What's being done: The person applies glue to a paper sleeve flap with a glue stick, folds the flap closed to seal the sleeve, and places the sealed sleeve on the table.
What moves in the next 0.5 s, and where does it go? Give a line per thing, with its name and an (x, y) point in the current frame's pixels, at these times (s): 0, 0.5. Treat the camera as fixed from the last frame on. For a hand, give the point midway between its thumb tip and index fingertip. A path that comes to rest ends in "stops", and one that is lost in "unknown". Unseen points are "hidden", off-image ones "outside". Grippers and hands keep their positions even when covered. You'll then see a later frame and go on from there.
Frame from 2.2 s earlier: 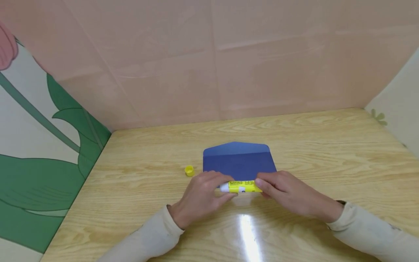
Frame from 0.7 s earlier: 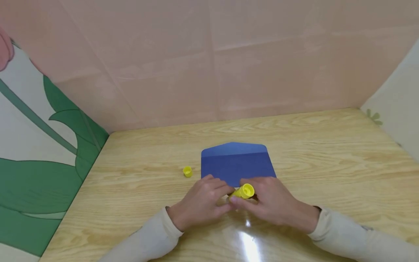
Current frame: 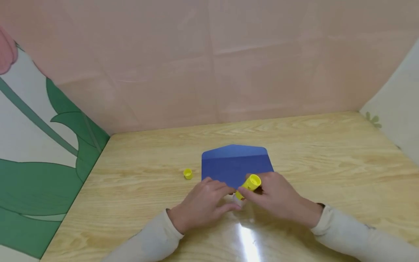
yellow glue stick: (247, 187) (254, 176)
left hand: (245, 202) (237, 194)
right hand: (253, 194) (259, 181)

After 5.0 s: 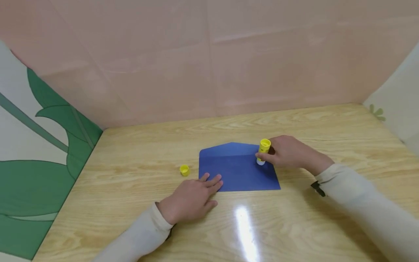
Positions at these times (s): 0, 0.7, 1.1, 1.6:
yellow glue stick: (263, 152) (226, 152) (208, 152) (200, 154)
right hand: (273, 158) (235, 158) (218, 159) (209, 159)

